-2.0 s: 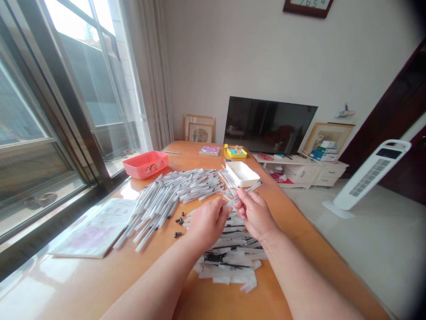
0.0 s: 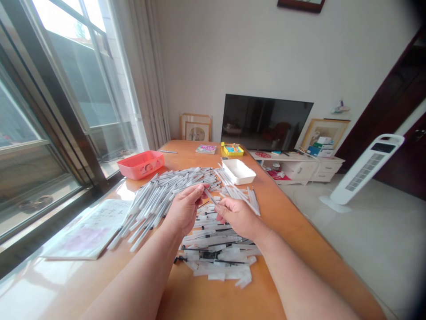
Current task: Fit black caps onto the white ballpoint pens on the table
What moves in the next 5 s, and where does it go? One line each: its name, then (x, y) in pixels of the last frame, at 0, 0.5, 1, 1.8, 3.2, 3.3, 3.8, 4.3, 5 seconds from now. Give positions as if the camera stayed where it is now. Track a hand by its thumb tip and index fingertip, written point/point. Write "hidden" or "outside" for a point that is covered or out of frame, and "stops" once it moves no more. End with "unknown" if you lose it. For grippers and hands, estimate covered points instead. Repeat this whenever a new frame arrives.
white ballpoint pen: (213, 200) (212, 198) (213, 197) (221, 194) (231, 192) (234, 191) (239, 189) (248, 187) (234, 196)
left hand: (205, 186)/(208, 186) (200, 184)/(203, 183) (199, 185)/(201, 187) (206, 188)/(204, 202) (203, 191)/(200, 206) (201, 192)/(199, 205) (198, 193)/(196, 199) (203, 202)/(204, 200) (207, 201)/(206, 203)
right hand: (216, 206)/(219, 215) (217, 205)/(218, 213) (221, 201)/(223, 206) (234, 193)/(237, 192) (244, 189)/(247, 189) (248, 187)/(252, 188) (252, 184)/(258, 187) (259, 183)/(263, 186) (238, 200)/(237, 202)

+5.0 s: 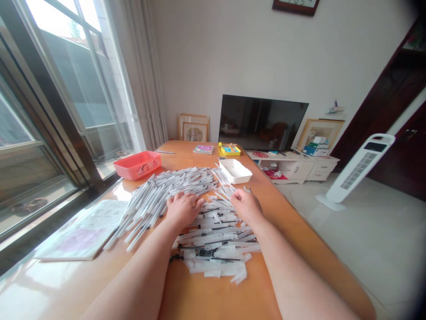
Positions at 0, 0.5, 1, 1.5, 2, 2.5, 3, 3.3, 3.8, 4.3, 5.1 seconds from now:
white ballpoint pen: hidden hidden hidden (230, 194) (235, 190) (237, 190) (235, 190) (233, 192) (253, 183) (230, 194) (208, 195)
left hand: (203, 200)/(203, 203) (189, 203)/(189, 206) (189, 200)/(190, 204) (221, 205)/(218, 204) (219, 198)/(218, 209) (220, 199)/(219, 201) (216, 194)/(217, 210) (221, 202)/(217, 207) (208, 191)/(208, 207) (212, 196)/(209, 193) (201, 186)/(206, 186)
right hand: (234, 199)/(233, 201) (237, 194)/(235, 197) (237, 190)/(235, 194) (230, 185)/(226, 193) (233, 183)/(229, 191) (235, 182)/(230, 190) (234, 183)/(228, 191) (234, 183)/(228, 192) (247, 177)/(244, 185) (226, 190)/(224, 201) (212, 203)/(216, 215)

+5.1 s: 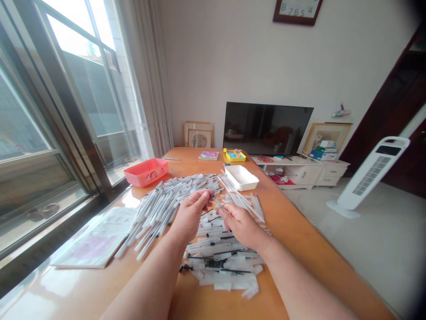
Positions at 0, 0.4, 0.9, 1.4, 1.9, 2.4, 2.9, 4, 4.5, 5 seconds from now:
white ballpoint pen: (217, 204) (215, 205) (221, 204) (219, 196) (219, 201) (218, 201) (217, 200) (231, 200) (249, 191) (235, 202)
left hand: (210, 194)/(214, 193) (209, 195)/(211, 196) (208, 196)/(203, 209) (201, 191)/(201, 205) (202, 192)/(202, 205) (201, 191)/(201, 205) (200, 191)/(200, 204) (213, 208)/(214, 207) (201, 215)/(202, 217) (188, 208)/(192, 205)
right hand: (222, 211)/(226, 224) (221, 211)/(224, 227) (224, 209)/(222, 207) unknown

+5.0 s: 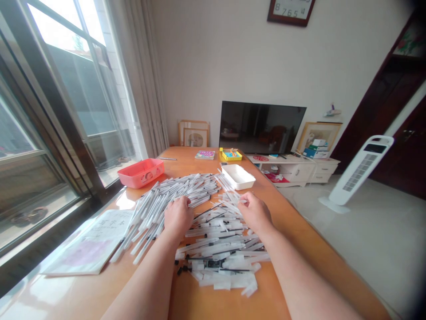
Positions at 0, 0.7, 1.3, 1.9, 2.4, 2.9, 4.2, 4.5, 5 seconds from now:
white ballpoint pen: hidden hidden (227, 203) (230, 201) (237, 199) (236, 199) (241, 199) (221, 203) (219, 205)
left hand: (186, 208)/(189, 205) (188, 210)/(190, 211) (211, 207)/(213, 208) (217, 208)/(217, 207) (219, 202)/(218, 216) (225, 209)/(223, 214) (213, 199)/(214, 198) (218, 200)/(220, 195) (216, 200)/(218, 200)
right hand: (241, 204)/(241, 202) (238, 206)/(235, 208) (238, 193)/(235, 204) (242, 189)/(237, 198) (239, 192)/(232, 198) (238, 191)/(233, 199) (238, 193)/(234, 202) (222, 209)/(225, 218) (221, 210)/(224, 219)

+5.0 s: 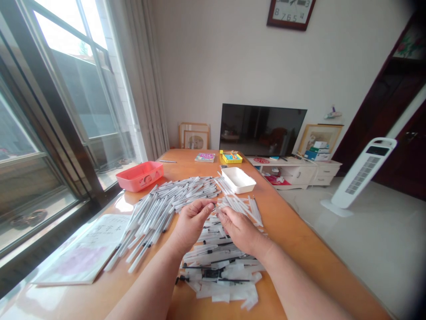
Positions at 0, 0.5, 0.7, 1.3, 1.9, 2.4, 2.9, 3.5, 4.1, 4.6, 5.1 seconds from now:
white ballpoint pen: (218, 211) (216, 213) (216, 213) (217, 216) (216, 216) (217, 217) (218, 216) (227, 202) (241, 196) (253, 193) (233, 207)
left hand: (215, 206)/(217, 206) (211, 206)/(206, 217) (211, 207)/(204, 220) (211, 208)/(205, 220) (209, 207)/(204, 221) (209, 206)/(203, 223) (206, 205)/(200, 222) (212, 208)/(209, 214) (187, 205)/(188, 205) (187, 213)/(190, 212) (185, 214)/(189, 213)
right hand: (221, 216)/(224, 225) (220, 217)/(219, 220) (220, 219)/(219, 222) (220, 221)/(220, 222) (221, 220)/(221, 221) (221, 221)/(220, 222) (224, 220)/(222, 221) (232, 204)/(238, 191) (243, 195)/(246, 199) (268, 186)/(270, 192) (239, 215)/(239, 215)

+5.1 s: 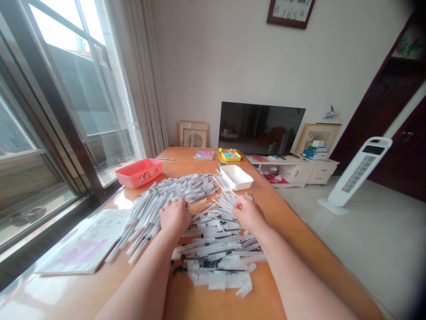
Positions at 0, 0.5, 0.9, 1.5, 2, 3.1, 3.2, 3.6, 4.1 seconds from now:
white ballpoint pen: hidden (199, 196) (219, 202) (225, 198) (235, 198) (238, 195) (237, 197) (223, 219) (206, 201)
left hand: (183, 209)/(187, 209) (198, 201)/(196, 203) (213, 208)/(209, 211) (214, 206)/(211, 202) (217, 207)/(217, 213) (218, 203)/(216, 221) (217, 202)/(217, 220) (216, 199)/(227, 205) (203, 193)/(206, 194)
right hand: (236, 210)/(236, 211) (227, 206)/(227, 211) (237, 191)/(231, 200) (245, 187)/(241, 196) (231, 193)/(227, 201) (234, 192)/(230, 200) (234, 192)/(229, 200) (221, 202)/(221, 226) (215, 212)/(211, 221)

